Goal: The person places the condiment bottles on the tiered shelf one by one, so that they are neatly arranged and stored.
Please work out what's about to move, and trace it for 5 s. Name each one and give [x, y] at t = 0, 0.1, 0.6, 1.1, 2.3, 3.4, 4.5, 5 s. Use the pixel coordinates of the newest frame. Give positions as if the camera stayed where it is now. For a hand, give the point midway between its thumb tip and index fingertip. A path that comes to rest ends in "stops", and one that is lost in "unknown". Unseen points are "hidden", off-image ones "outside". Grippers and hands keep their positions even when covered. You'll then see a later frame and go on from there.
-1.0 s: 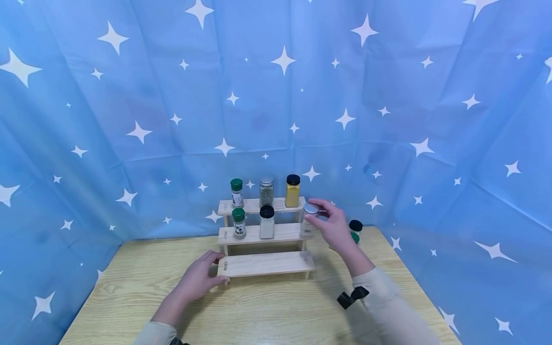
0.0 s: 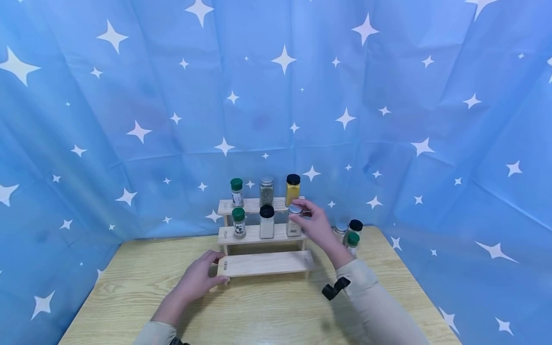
silver-lidded glass jar of beige spice: [339, 233] [339, 233] [339, 233] [339, 233] [334, 234] [305, 242] [246, 254] [239, 257]
right hand: [297, 209] [297, 209] [304, 212] [334, 219] [340, 225] [310, 229] [248, 241] [240, 246]

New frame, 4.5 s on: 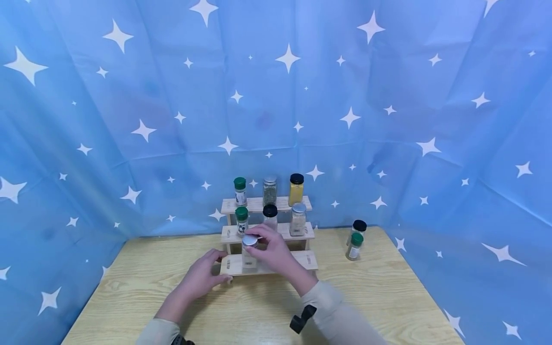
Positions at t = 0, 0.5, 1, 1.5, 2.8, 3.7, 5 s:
small green-capped spice bottle: [354, 246] [354, 246] [354, 246] [354, 246] [355, 246] [332, 246] [273, 253]
right hand: [251, 240] [243, 245] [252, 243] [302, 243] [364, 237] [338, 236] [276, 246]

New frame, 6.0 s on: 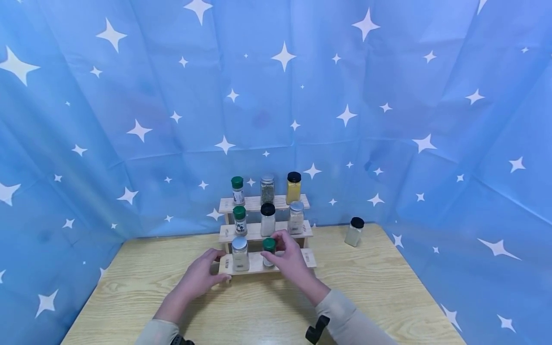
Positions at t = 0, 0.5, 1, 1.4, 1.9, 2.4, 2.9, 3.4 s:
black-lidded glass spice jar: [354, 232] [354, 232] [355, 232] [355, 231] [352, 233] [332, 237] [309, 247] [298, 251]
right hand: [272, 246] [289, 245] [361, 223] [363, 225] [357, 226] [337, 232] [315, 240] [302, 245]

